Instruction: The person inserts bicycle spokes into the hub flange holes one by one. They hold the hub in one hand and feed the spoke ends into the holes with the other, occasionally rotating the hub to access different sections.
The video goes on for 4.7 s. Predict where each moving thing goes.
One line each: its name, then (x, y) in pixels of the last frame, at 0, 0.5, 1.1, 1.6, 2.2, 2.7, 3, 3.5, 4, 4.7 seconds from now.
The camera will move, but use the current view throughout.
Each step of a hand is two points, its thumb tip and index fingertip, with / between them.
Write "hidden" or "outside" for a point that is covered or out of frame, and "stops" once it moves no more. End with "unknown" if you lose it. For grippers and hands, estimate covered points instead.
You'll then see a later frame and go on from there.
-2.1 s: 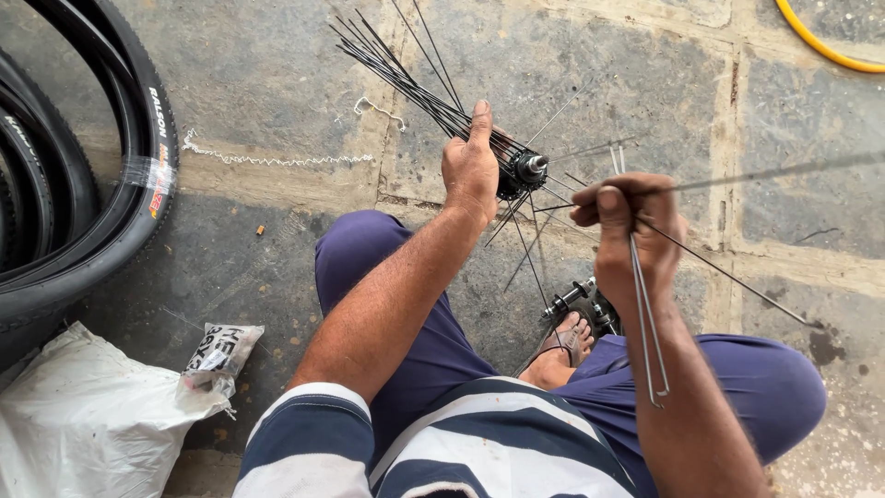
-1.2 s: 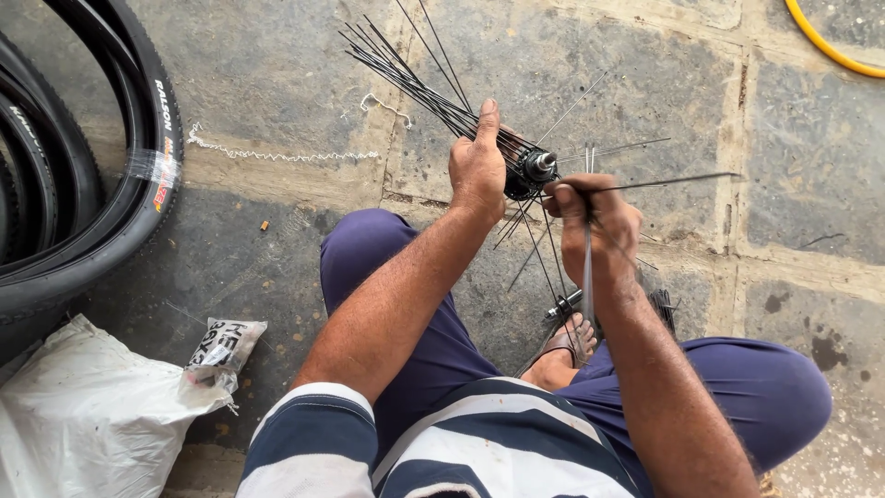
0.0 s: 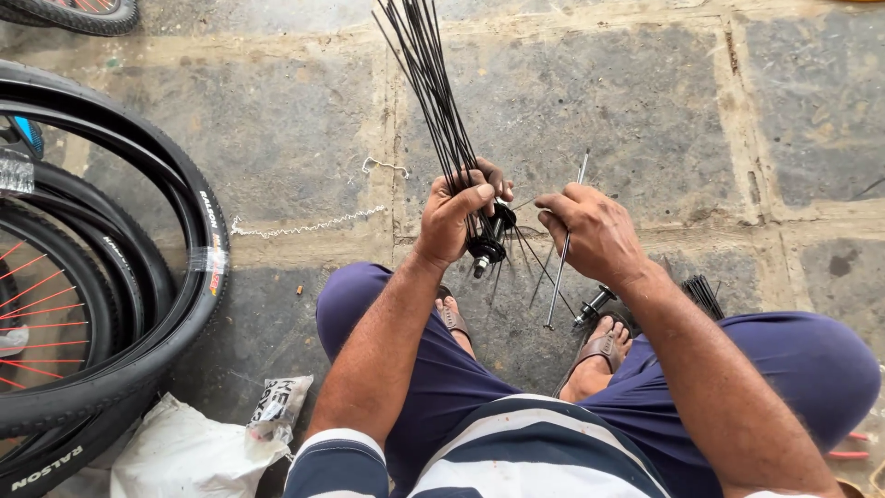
black hub laced with spokes: (488, 232) (492, 240) (492, 245) (499, 251) (475, 225) (291, 122) (247, 224) (274, 280) (282, 291) (282, 291)
small bunch of black spokes: (568, 232) (548, 246) (589, 247) (579, 249) (579, 242) (574, 259) (556, 269) (550, 251) (545, 239) (614, 245)
left hand: (485, 191)/(484, 204) (514, 204)/(511, 212) (519, 207)/(519, 217) (524, 206)/(521, 221) (501, 144)/(492, 175) (233, 76)/(229, 67) (197, 217)/(193, 210) (209, 306)/(224, 300) (231, 332)/(284, 324) (331, 275)/(331, 282)
right hand: (541, 217)/(540, 202) (524, 230)/(520, 218) (576, 225)/(558, 221) (558, 226)/(551, 210) (563, 222)/(562, 209) (546, 240)/(544, 229) (527, 250)/(528, 244) (545, 250)/(556, 276) (540, 236)/(549, 243) (598, 241)/(620, 249)

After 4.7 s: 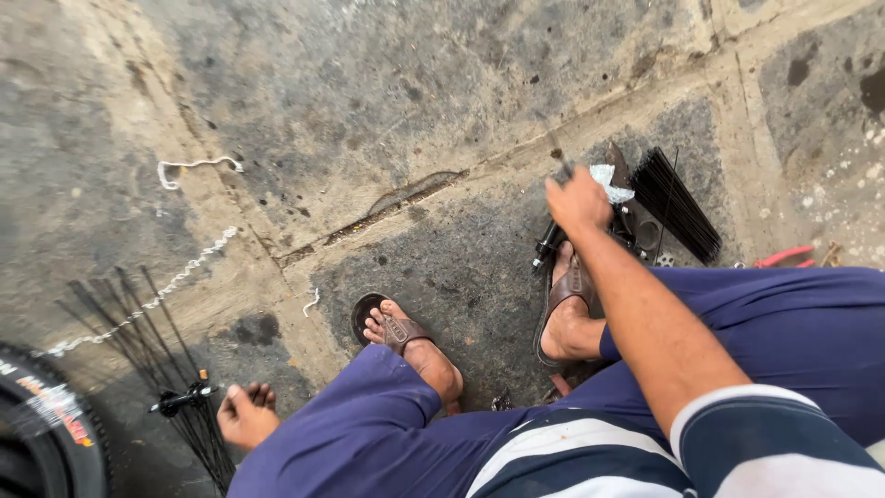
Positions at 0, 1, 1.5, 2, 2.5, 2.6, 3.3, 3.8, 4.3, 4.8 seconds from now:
black bicycle hub: hidden (474, 368) (369, 383) (404, 471) (407, 453) (411, 460) (378, 435) (371, 431) (377, 439) (389, 431)
small bunch of black spokes: (564, 173) (466, 270) (639, 251) outside outside outside (545, 381) (551, 330) (645, 455) (481, 415)
left hand: (227, 381)/(233, 384) (480, 341)/(465, 293) (350, 374)/(350, 329) (398, 470)/(397, 425) (407, 454)/(409, 407) (418, 462)/(414, 413) (369, 438)/(370, 385) (360, 432)/(366, 384) (366, 440)/(369, 392) (384, 435)/(386, 385)
right hand: (544, 178)/(571, 172) (454, 352)/(471, 296) (619, 259)/(604, 253) outside outside outside (517, 419)/(509, 383) (511, 365)/(496, 349) (569, 475)/(539, 439) (464, 453)/(468, 404)

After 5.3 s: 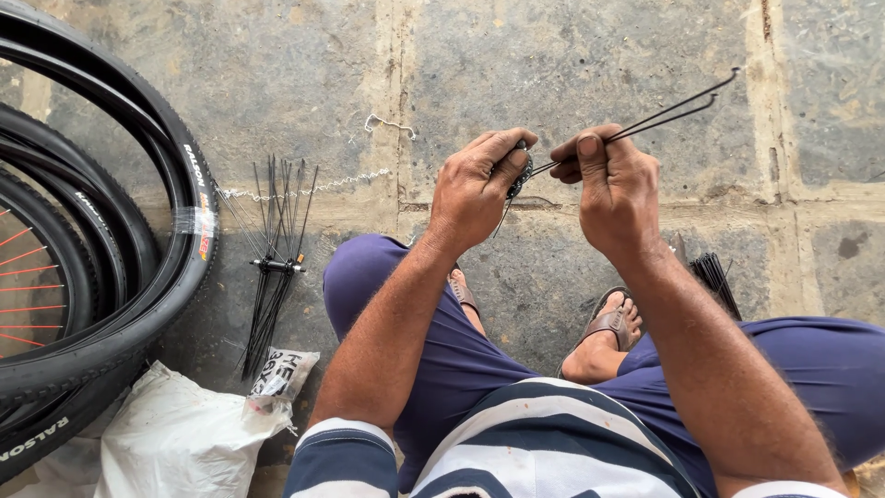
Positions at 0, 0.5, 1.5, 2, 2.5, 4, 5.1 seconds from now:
black bicycle hub: (517, 169) (520, 172) (524, 157) (541, 136) (551, 126) (572, 147) (568, 160)
large bunch of black spokes: hidden hidden hidden hidden hidden outside (705, 159)
left hand: (525, 153)/(530, 139) (525, 153)/(533, 138) (507, 139)/(517, 129) (519, 122)/(531, 112) (530, 121)/(542, 106) (566, 125)/(574, 110) (580, 147)/(581, 129)
right hand: (584, 137)/(567, 151) (601, 126)/(581, 135) (883, 260)/outside (729, 288)/(752, 290) (742, 283)/(743, 289) outside (671, 151)/(665, 149)

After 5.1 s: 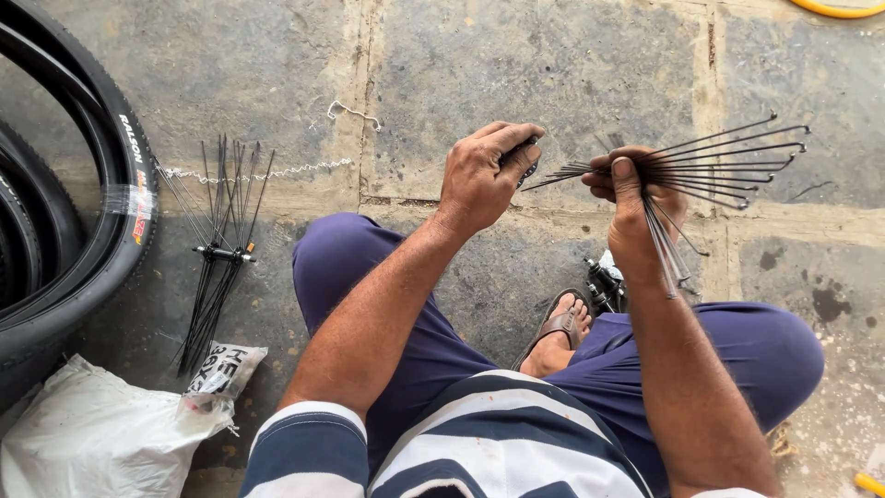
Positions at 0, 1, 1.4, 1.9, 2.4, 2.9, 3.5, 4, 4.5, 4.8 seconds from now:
large bunch of black spokes: (650, 169) (622, 164) (621, 161) (608, 157) (607, 158) (588, 179) (625, 165) (592, 167) stops
right hand: (620, 159)/(615, 156) (593, 154)/(584, 155) (601, 147)/(586, 153) (582, 146)/(570, 153) (581, 143)/(565, 152) (563, 173)/(552, 158) (604, 150)/(585, 156) (563, 159)/(554, 165) stops

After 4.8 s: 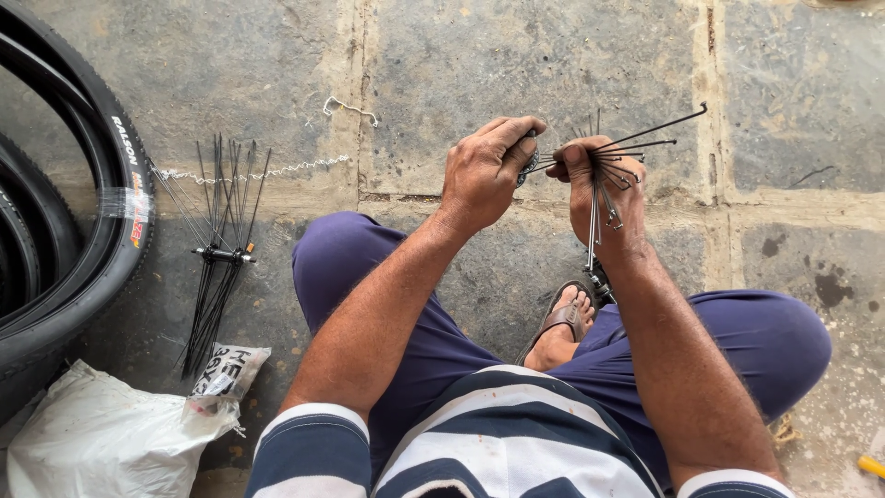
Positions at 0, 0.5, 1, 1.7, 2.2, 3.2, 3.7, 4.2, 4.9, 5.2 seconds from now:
large bunch of black spokes: (600, 155) (639, 146) (614, 151) (628, 155) (661, 150) (674, 129) (663, 109) (567, 116) (658, 97) (616, 108)
right hand: (569, 148)/(559, 154) (617, 134)/(588, 144) (586, 140)/(565, 148) (598, 144)/(584, 138) (624, 134)/(611, 129) (645, 111)/(617, 124) (635, 91)/(610, 105) (557, 107)/(571, 133) (628, 75)/(591, 108) (584, 84)/(572, 112)

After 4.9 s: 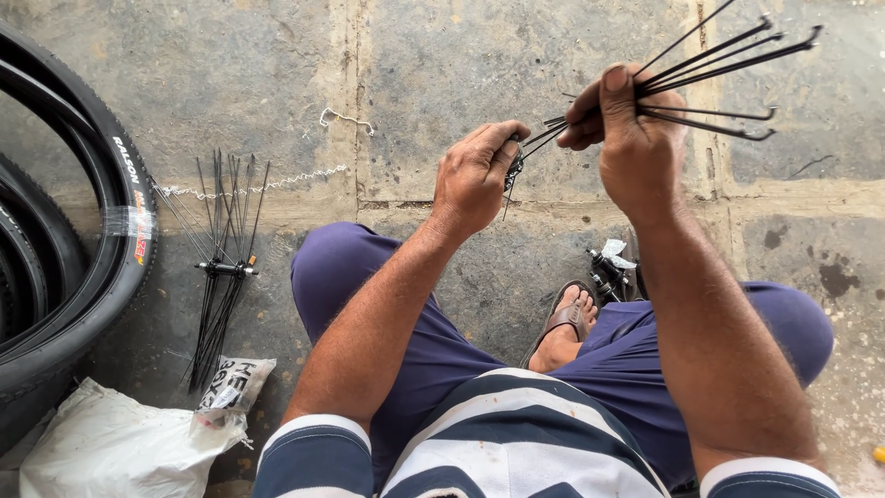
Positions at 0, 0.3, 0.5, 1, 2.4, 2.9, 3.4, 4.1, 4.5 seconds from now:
large bunch of black spokes: (647, 94) (606, 106) (652, 92) (608, 106) (643, 114) (573, 134) (635, 107) (636, 109) (602, 113)
right hand: (616, 73)/(582, 107) (574, 84)/(563, 112) (612, 72)/(584, 102) (565, 93)/(554, 126) (599, 92)/(577, 111) (537, 132)/(522, 138) (602, 102)/(584, 104) (605, 93)/(590, 104) (564, 104)/(556, 118)

